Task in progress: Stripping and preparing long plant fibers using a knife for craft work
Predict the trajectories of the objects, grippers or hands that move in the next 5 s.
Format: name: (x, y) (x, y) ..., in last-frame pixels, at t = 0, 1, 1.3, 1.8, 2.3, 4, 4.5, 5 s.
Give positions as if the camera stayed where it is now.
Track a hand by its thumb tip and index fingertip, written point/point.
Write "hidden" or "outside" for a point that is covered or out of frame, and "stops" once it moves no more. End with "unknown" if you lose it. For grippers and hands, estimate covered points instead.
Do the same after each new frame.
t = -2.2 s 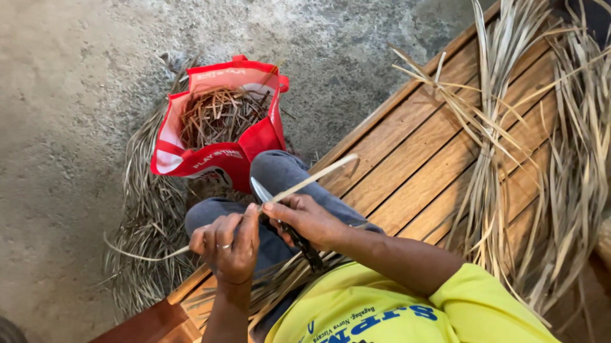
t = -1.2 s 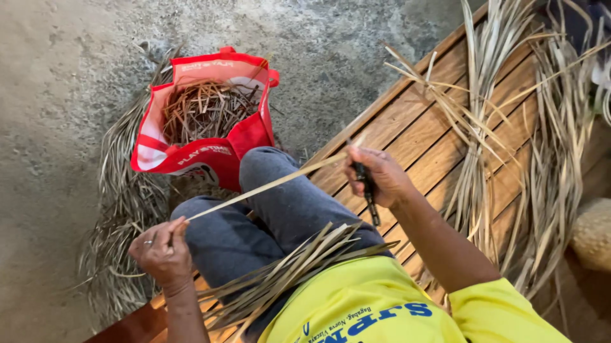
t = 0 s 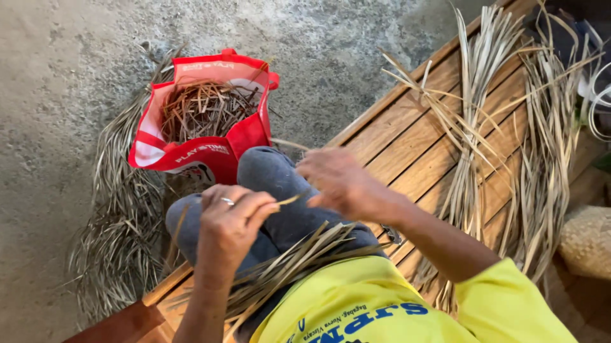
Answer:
long dried leaf strip: (277, 203) (228, 160) (380, 128) (318, 19) (151, 168) (275, 262) hidden hidden
left hand: (276, 204)/(271, 200) (9, 273)/(17, 262) (194, 191)/(185, 178) (262, 180)/(264, 174) (267, 188)/(270, 182) unknown
right hand: (311, 198)/(301, 174) (429, 61)/(427, 62) (344, 124)/(342, 130) (296, 158)/(295, 158) (282, 164)/(282, 164) (322, 240)/(317, 234) (348, 223)/(345, 219) (410, 159)/(401, 159)

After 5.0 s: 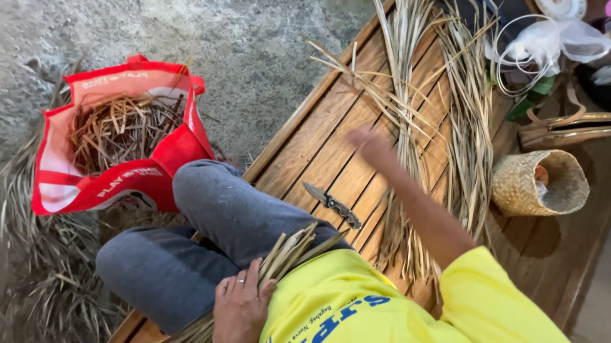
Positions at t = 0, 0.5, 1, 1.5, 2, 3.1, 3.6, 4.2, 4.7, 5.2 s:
black-handled folding knife: (332, 204) (332, 204) (332, 204) (332, 204) (332, 204) (332, 204) (331, 180) (218, 244) (236, 211) (253, 183)
long dried leaf strip: hidden (374, 88) (365, 88) (417, 129) (383, 104) (235, 117) (232, 129) (237, 126) (262, 136) (234, 185)
left hand: (273, 283)/(257, 258) (211, 280)/(190, 253) (207, 277)/(191, 248) (196, 276)/(178, 249) (197, 260)/(181, 234) (182, 254)/(188, 262) (193, 243)/(197, 239) (210, 242)/(208, 246) (191, 259)/(191, 259) (89, 284)/(65, 293)
right hand: (356, 144)/(347, 145) (398, 118)/(408, 116) (381, 118)/(383, 119) (463, 172)/(469, 178) (451, 139)/(450, 134) (338, 182)/(342, 184) (337, 178)/(332, 175) (212, 237)/(215, 246) (244, 196)/(255, 206) (266, 163)/(275, 172)

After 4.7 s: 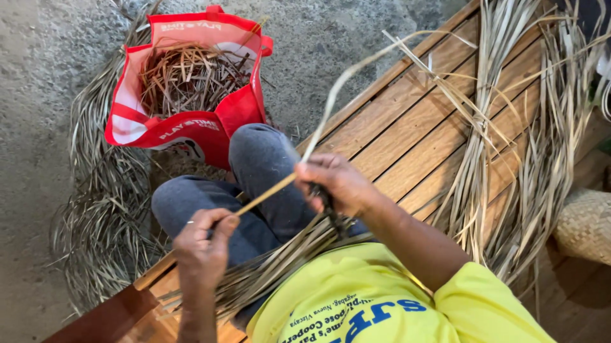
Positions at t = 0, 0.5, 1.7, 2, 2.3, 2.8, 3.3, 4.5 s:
black-handled folding knife: (319, 191) (340, 162) (361, 160) (434, 148) (384, 193) (282, 215) (275, 199) (351, 176)
long dried leaf strip: (327, 112) (284, 156) (249, 172) (132, 199) (135, 202) (225, 217) (241, 192) (174, 111)
left hand: (232, 219)/(232, 219) (137, 218)/(117, 221) (149, 193)/(151, 205) (64, 216)/(51, 215) (92, 202)/(95, 215) (252, 211)/(247, 208) (238, 190)/(248, 187) (191, 168)/(208, 148)
right hand: (297, 170)/(304, 182) (324, 141)/(330, 152) (350, 134)/(348, 148) (434, 93)/(435, 106) (356, 168)/(354, 169) (257, 197)/(262, 206) (258, 191)/(264, 193) (338, 165)/(336, 163)

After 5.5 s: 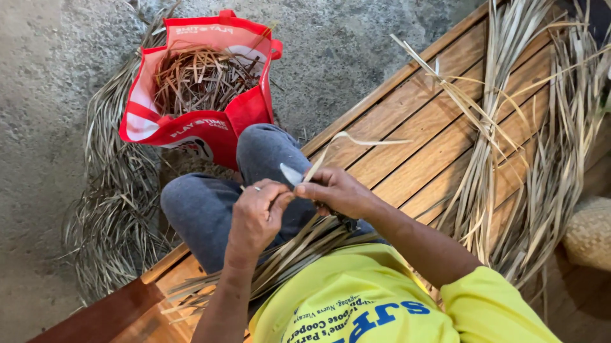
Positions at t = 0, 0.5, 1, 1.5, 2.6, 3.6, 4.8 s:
black-handled folding knife: (318, 195) (367, 164) (457, 148) (381, 186) stops
long dried leaf strip: (310, 174) (279, 171) (198, 168) (217, 116) (266, 135) (302, 221) (288, 169)
left hand: (294, 193)/(291, 192) (217, 190)/(214, 191) (102, 203)/(106, 204) (181, 171)/(180, 169) (135, 184)/(138, 184) (266, 183)/(275, 179) (177, 233)/(182, 225)
right hand: (299, 187)/(303, 191) (357, 142)/(356, 151) (450, 116)/(448, 132) (366, 179)/(375, 180) (409, 73)/(403, 78) (311, 154)/(302, 148) (391, 104)/(380, 97)

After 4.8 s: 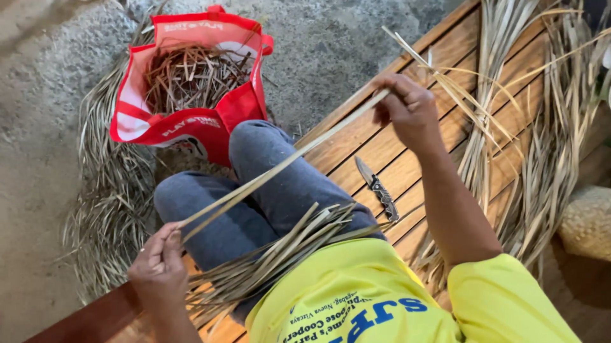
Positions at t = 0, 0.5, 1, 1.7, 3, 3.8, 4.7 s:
black-handled folding knife: (376, 188) (376, 188) (376, 188) (376, 188) (376, 188) (376, 188) (391, 160)
long dried leaf strip: (282, 167) (238, 266) (267, 262) hidden hidden hidden hidden
long dried leaf strip: hidden hidden hidden (449, 89) (336, 205) (317, 136) (319, 129)
right hand: (384, 98)/(372, 91) (340, 211)/(329, 210) (332, 226)/(327, 219) (462, 116)/(469, 113) (407, 186)/(396, 184) (428, 67)/(442, 58) (386, 159)/(381, 149)

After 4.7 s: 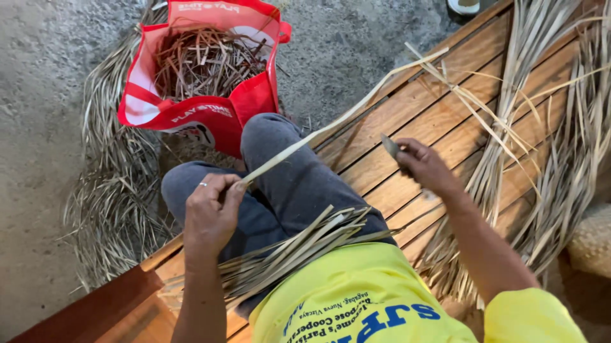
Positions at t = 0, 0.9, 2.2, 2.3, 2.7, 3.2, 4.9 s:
black-handled folding knife: (406, 162) (322, 193) (334, 189) (312, 193) (295, 186) (326, 181) (439, 140)
long dried leaf strip: (334, 124) (333, 143) (249, 130) (261, 148) (274, 170) (261, 174) (134, 127)
left hand: (242, 184)/(243, 184) (268, 197)/(267, 197) (218, 159)/(219, 165) (239, 162)/(238, 167) (270, 180)/(260, 168) (246, 181)/(242, 181) outside
right hand: (397, 159)/(393, 147) (302, 176)/(310, 188) (309, 167)/(311, 173) (290, 178)/(293, 183) (272, 167)/(285, 182) (303, 152)/(308, 162) (432, 114)/(429, 122)

